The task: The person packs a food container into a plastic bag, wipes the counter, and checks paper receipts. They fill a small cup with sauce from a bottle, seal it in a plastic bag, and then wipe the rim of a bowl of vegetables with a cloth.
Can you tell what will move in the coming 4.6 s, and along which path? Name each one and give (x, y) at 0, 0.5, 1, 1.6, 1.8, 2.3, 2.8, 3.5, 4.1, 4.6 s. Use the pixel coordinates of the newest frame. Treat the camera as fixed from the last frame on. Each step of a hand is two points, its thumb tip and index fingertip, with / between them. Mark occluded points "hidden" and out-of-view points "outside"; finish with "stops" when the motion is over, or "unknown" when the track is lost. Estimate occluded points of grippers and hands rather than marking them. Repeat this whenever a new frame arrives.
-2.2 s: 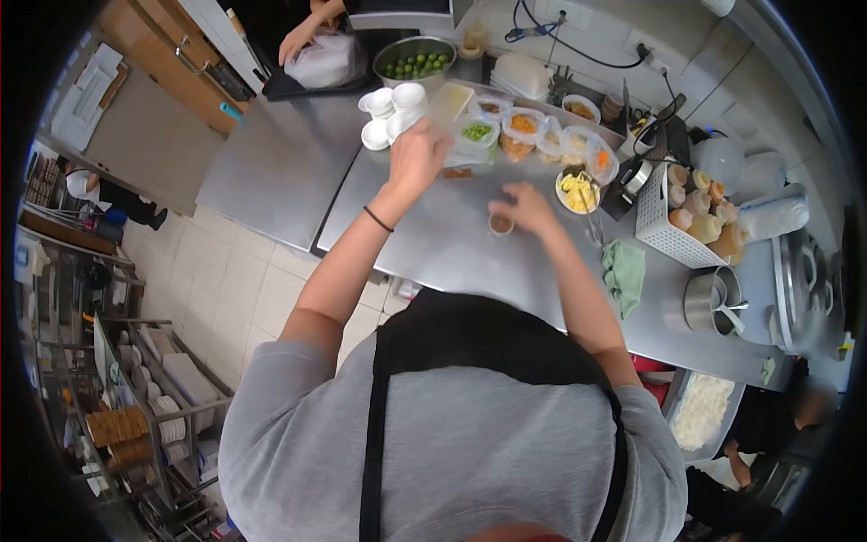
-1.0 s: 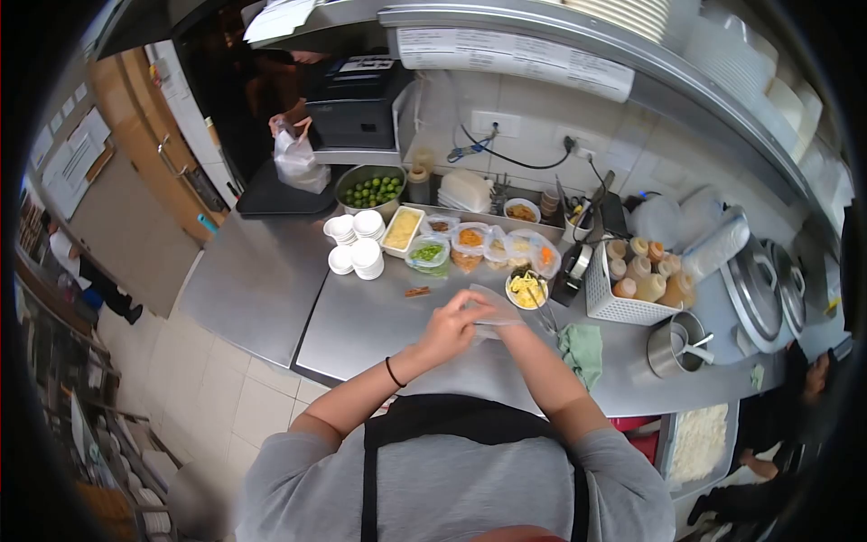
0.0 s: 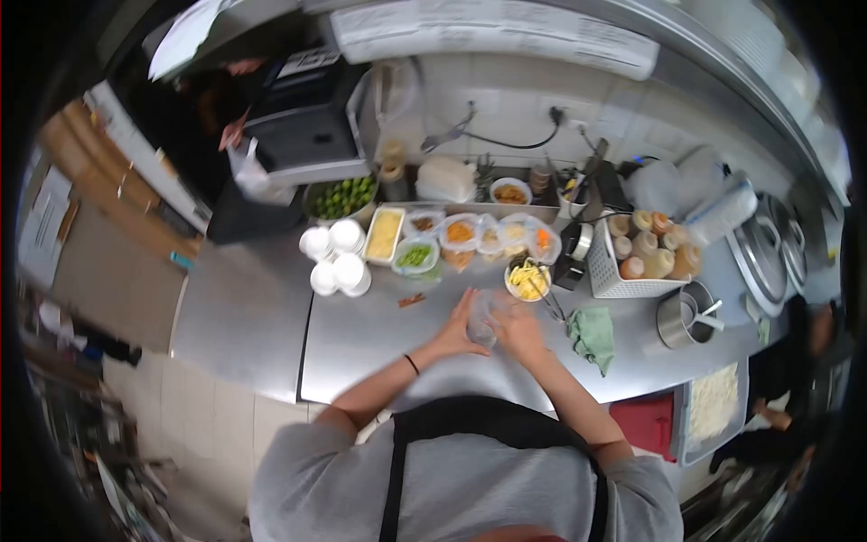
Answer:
small clear sauce cup: (481, 329) (477, 328) (483, 342) (491, 358) (494, 363) (494, 353) (494, 341) (489, 349) (512, 360) hidden
clear plastic bag: (485, 317) (475, 308) (496, 318) (469, 353) (503, 338) (489, 318) (497, 328) (493, 339) (521, 341) (449, 333)
paper receipt: (629, 53) (629, 53) (629, 53) (629, 53) (629, 53) (629, 53) (629, 53) (629, 53) (629, 53) (613, 63)
left hand: (488, 345)/(480, 296) (483, 337)/(478, 322) (478, 348)/(476, 328) (456, 355)/(459, 344) (494, 359)/(494, 350) (487, 321)/(487, 315) (494, 330)/(496, 320) (491, 334)/(493, 315) (521, 347)/(522, 354) (470, 316)/(447, 283)
right hand: (491, 325)/(490, 305) (482, 317)/(487, 302) (450, 363)/(457, 351) (494, 369)/(496, 367) (530, 320)/(526, 313) (499, 326)/(498, 325) (515, 308)/(512, 305) (511, 335)/(514, 321) (555, 285)/(555, 283) (625, 100)/(637, 98)

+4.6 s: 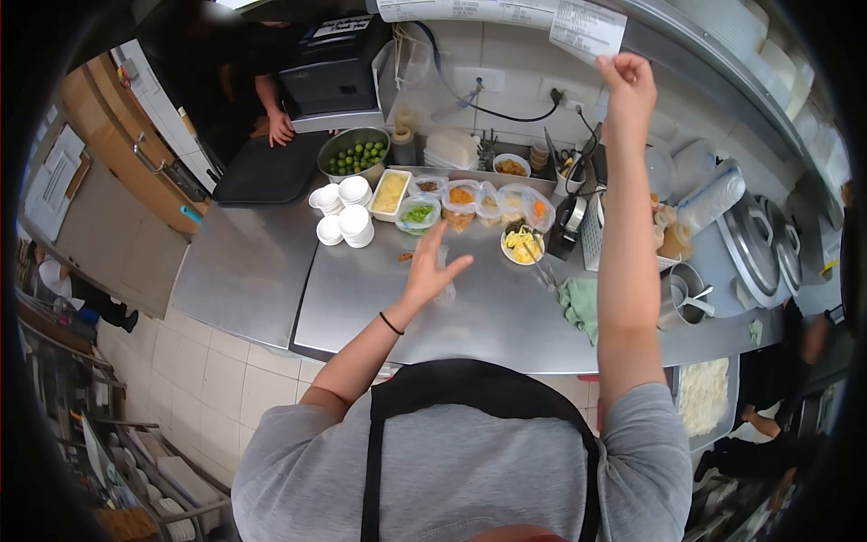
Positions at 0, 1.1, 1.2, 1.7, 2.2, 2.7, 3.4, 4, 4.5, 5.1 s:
clear plastic bag: (444, 278) (445, 282) (445, 282) (445, 282) (445, 282) (442, 288) (448, 283) (429, 253) stops
paper receipt: (587, 30) (445, 236) (455, 236) (491, 246) (469, 308) (444, 264) (441, 256) (429, 229) stops
red sauce squeeze bottle: (651, 202) (651, 202) (651, 202) (651, 202) (651, 202) (651, 202) (651, 202) (655, 196) (639, 186) (371, 270)
left hand: (465, 254)/(446, 222) (432, 226)/(442, 218) (440, 223)/(452, 217) (486, 229)/(497, 228) (438, 269)/(434, 233) (434, 247)/(436, 229) (438, 247)/(433, 237) (381, 268)/(373, 253) (320, 285)/(313, 280) (240, 297)/(237, 292)
right hand: (598, 59)/(609, 58) (580, 250)/(578, 249) (574, 253)/(571, 254) (504, 219)/(504, 210) (469, 294)/(473, 292) (444, 246)/(449, 243) (529, 217)/(541, 199) (652, 201)/(651, 186) (637, 172)/(656, 153) (364, 274)/(355, 250)

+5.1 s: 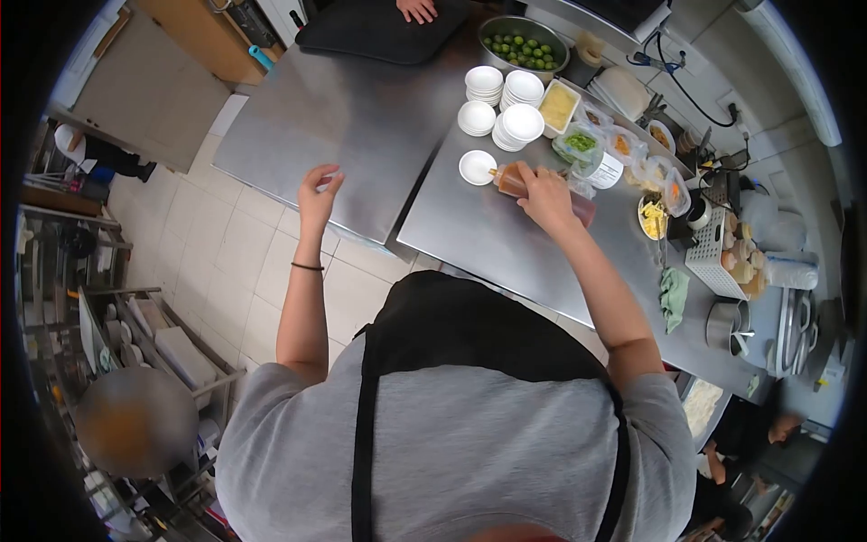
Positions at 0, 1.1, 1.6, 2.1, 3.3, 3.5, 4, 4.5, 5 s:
small white sauce dish: (477, 168) (483, 169) (410, 115) (430, 121) (430, 121) hidden hidden hidden hidden
red sauce squeeze bottle: (542, 192) (541, 208) (719, 268) (779, 242) (749, 238) stops
green cloth: (673, 295) (673, 295) (673, 295) (673, 295) (652, 314) (616, 278) (443, 232) (603, 222) (616, 239)
small brown packet: (560, 181) (560, 181) (560, 181) (560, 181) (547, 175) (497, 199) (419, 204) (516, 179) (546, 173)
left hand: (342, 172)/(338, 164) (484, 183)/(489, 138) (422, 122)/(400, 92) (428, 173)/(404, 153) (547, 180)/(541, 175) (498, 204)/(491, 199) (418, 214)/(412, 209) (520, 190)/(512, 171) (516, 263)/(507, 204)
right hand: (527, 192)/(526, 161) (530, 202)/(551, 168) (723, 255)/(747, 254) (783, 232)/(797, 248) (658, 324)/(671, 310) (617, 286)/(633, 265) (422, 232)/(412, 211) (603, 246)/(615, 225) (588, 326)/(590, 324)

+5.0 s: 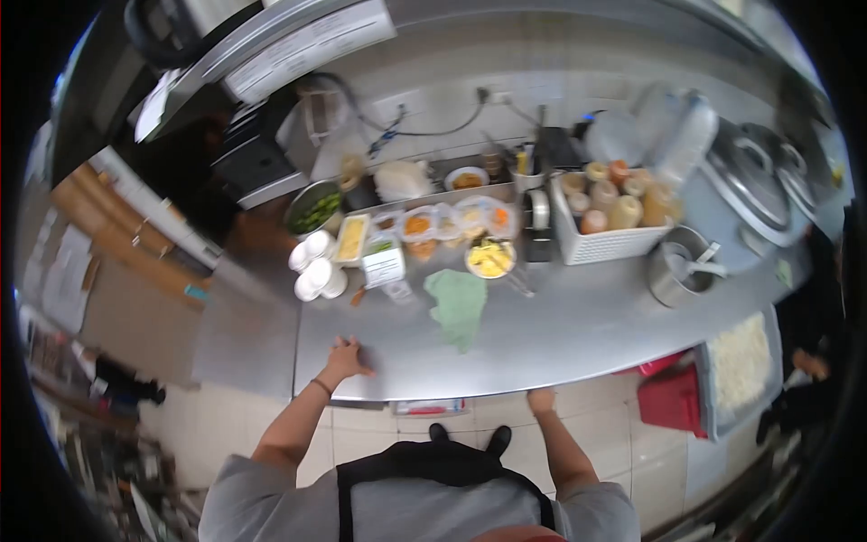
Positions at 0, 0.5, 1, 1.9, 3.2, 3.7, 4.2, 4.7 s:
stack of white bowls: hidden hidden hidden hidden (620, 363) (626, 275) stops
right hand: (527, 386)/(530, 383) (527, 353)/(529, 349) (529, 355)/(532, 350) (533, 356)/(537, 349) (627, 373)/(629, 355) (566, 402)/(557, 399) (520, 355)/(524, 351) (537, 350)/(535, 344)

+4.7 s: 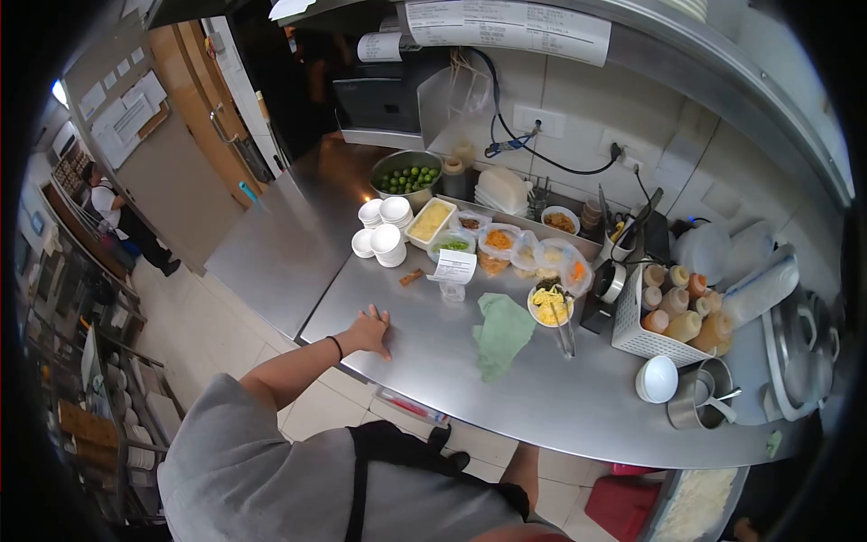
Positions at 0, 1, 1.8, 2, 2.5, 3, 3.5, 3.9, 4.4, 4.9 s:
left hand: (386, 359)/(382, 309) (385, 356)/(387, 308) (405, 395)/(386, 388) (404, 423)/(383, 418) (409, 428)/(387, 423) (445, 345)/(431, 338) (433, 349)/(420, 342) (389, 363)/(384, 355) (424, 247)/(409, 244) (359, 49)/(341, 45)
right hand: (543, 406)/(543, 400) (657, 385)/(659, 386) (780, 247)/(781, 247) (769, 235)/(770, 237) (763, 232)/(767, 234) (831, 368)/(827, 367) (780, 402)/(776, 398) (784, 398)/(780, 395) (796, 427)/(795, 426) (752, 364)/(753, 354)

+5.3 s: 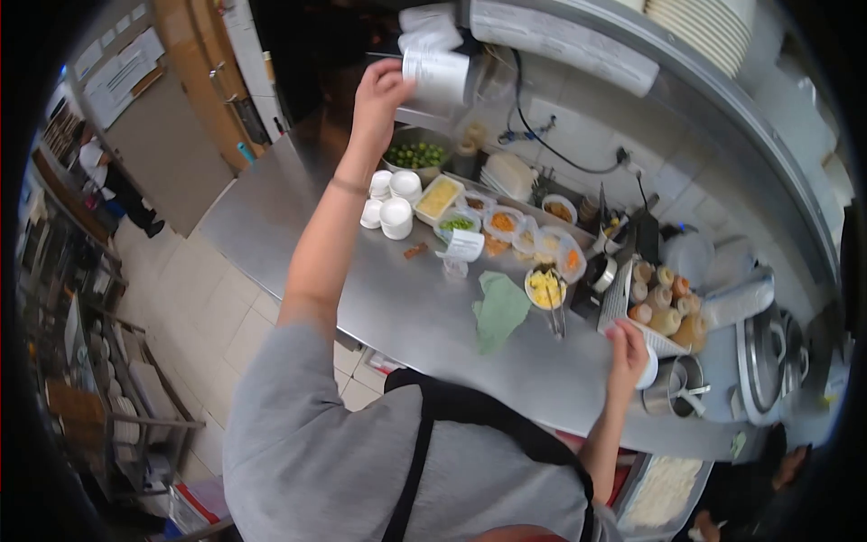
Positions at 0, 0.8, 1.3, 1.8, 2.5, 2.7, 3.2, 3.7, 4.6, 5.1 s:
paper receipt: (435, 79) (557, 312) (591, 251) (670, 124) (659, 134) (664, 128) hidden hidden hidden hidden
paper receipt: hidden hidden (525, 224) (518, 326) (520, 318) (519, 316) (529, 292) (536, 310) (553, 324) (570, 330)
paper receipt: hidden hidden hidden hidden hidden hidden hidden (530, 266) (496, 210) (537, 225)
left hand: (412, 79)/(401, 61) (528, 296)/(569, 331) (522, 212)/(538, 207) (525, 324)/(530, 315) (528, 316)/(535, 307) (527, 314)/(534, 305) (538, 313)/(542, 287) (518, 250)/(545, 247) (476, 195)/(496, 182) (527, 217)/(539, 201)
right hand: (619, 327)/(619, 316) (581, 316)/(595, 280) (615, 282)/(613, 257) (688, 146)/(697, 120) (683, 158)/(691, 122) (695, 151)/(702, 120) (603, 251)/(615, 218) (565, 315)/(583, 276) (573, 328)/(571, 311) (590, 335)/(589, 319)

